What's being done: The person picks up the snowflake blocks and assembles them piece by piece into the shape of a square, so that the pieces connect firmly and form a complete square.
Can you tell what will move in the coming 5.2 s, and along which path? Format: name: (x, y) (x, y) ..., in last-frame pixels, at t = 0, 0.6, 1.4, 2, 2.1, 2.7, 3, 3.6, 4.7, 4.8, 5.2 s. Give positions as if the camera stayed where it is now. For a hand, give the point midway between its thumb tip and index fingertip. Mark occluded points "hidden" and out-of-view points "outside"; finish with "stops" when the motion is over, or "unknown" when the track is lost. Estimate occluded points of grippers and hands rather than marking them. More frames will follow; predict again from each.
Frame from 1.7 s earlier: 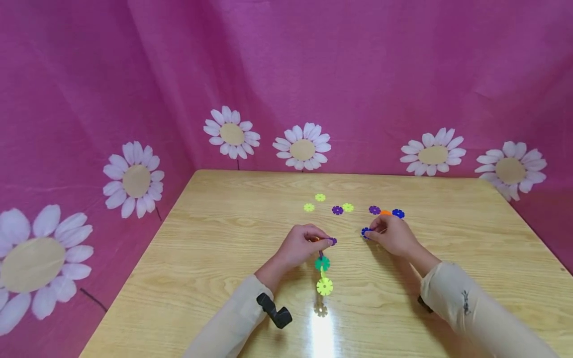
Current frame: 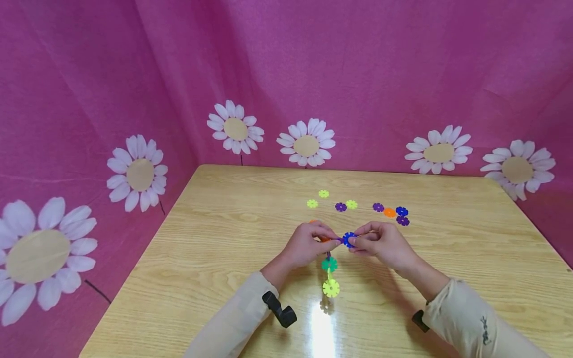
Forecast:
multicolored chain of snowflake blocks: (329, 259) (331, 261) (331, 245) (330, 242) (330, 241) (328, 242) (320, 239) stops
blue snowflake block: (349, 240) (351, 242) (353, 229) (352, 227) (352, 227) (350, 227) (343, 225) stops
purple snowflake block: (403, 221) (403, 221) (403, 221) (403, 221) (403, 221) (403, 221) (403, 220) (403, 220) (389, 220) (384, 220) (371, 225)
left hand: (342, 239) (345, 240) (343, 221) (347, 222) (348, 222) (348, 222) (343, 219) stops
right hand: (355, 236) (355, 240) (357, 228) (355, 226) (355, 226) (353, 226) (385, 208) (403, 222) (391, 215) (386, 216) (375, 220)

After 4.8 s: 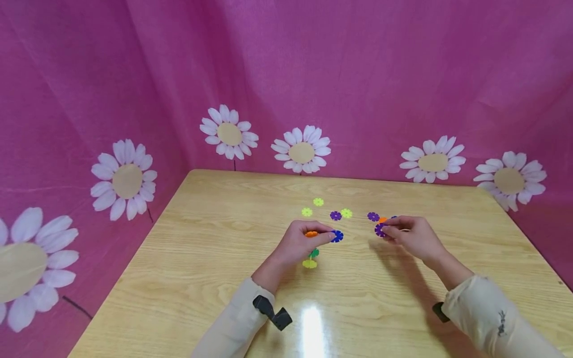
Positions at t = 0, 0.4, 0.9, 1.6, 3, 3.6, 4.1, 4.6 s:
purple snowflake block: (381, 230) (368, 236) (355, 238) (353, 240) stops
right hand: (382, 225) (371, 230) (362, 232) (359, 236) (354, 237) (353, 234) (388, 221) (399, 220)

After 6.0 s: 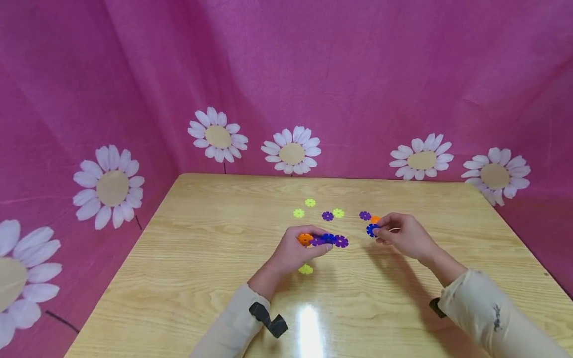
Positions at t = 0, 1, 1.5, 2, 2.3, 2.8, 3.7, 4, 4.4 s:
multicolored chain of snowflake blocks: (311, 243) (310, 242) (310, 242) (310, 243) (308, 242) (309, 242) (318, 254) (317, 262) (314, 263)
blue snowflake block: (329, 239) (329, 238) (329, 238) (328, 239) (324, 239) (324, 238) (333, 238) (324, 247) (319, 247)
purple snowflake block: (341, 242) (341, 241) (341, 241) (339, 243) (338, 243) (338, 242) (342, 233) (330, 239) (326, 239)
blue snowflake block: (372, 230) (357, 242) (354, 244) (351, 245) (349, 245) (346, 243) (348, 229) (332, 231) (324, 229)
left hand: (333, 237) (333, 237) (333, 237) (333, 237) (332, 237) (332, 238) (330, 229) (329, 227) (328, 225)
right hand: (375, 229) (362, 239) (358, 241) (354, 243) (352, 244) (350, 242) (352, 224) (337, 223) (326, 222)

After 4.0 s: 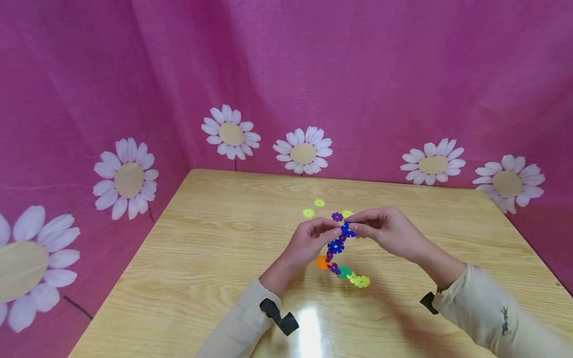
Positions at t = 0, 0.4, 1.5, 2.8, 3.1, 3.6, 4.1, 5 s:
blue snowflake block: (348, 230) (340, 228) (335, 227) stops
orange snowflake block: hidden hidden (386, 223) (379, 221) (377, 220) (373, 221) (368, 223) (351, 233)
right hand: (349, 224) (339, 222) (388, 221) (379, 219) (376, 220) (373, 222) (369, 224) (356, 236)

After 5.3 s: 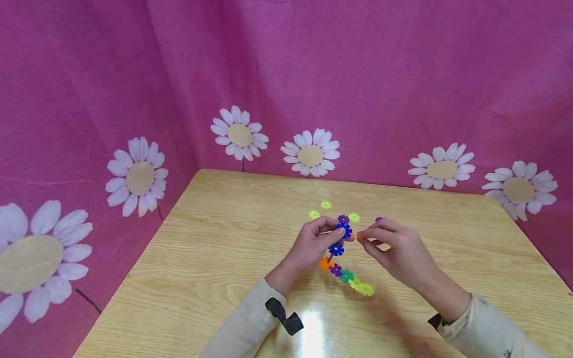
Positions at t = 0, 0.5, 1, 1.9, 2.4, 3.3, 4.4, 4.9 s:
blue snowflake block: (344, 231) (342, 231) (342, 232) (336, 235) (333, 234) (330, 231) stops
right hand: (360, 238) (359, 238) (358, 240) (353, 243) (352, 243) (383, 220) (380, 221) (377, 220)

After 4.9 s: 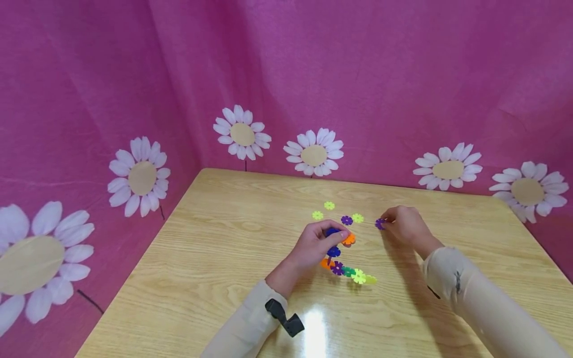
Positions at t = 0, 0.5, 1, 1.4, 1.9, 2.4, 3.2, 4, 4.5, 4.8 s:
purple snowflake block: (381, 224) (376, 225) (370, 230) (365, 231) (365, 237) (360, 241) stops
right hand: (381, 221) (377, 222) (374, 228) (370, 230) (370, 235) (366, 240) stops

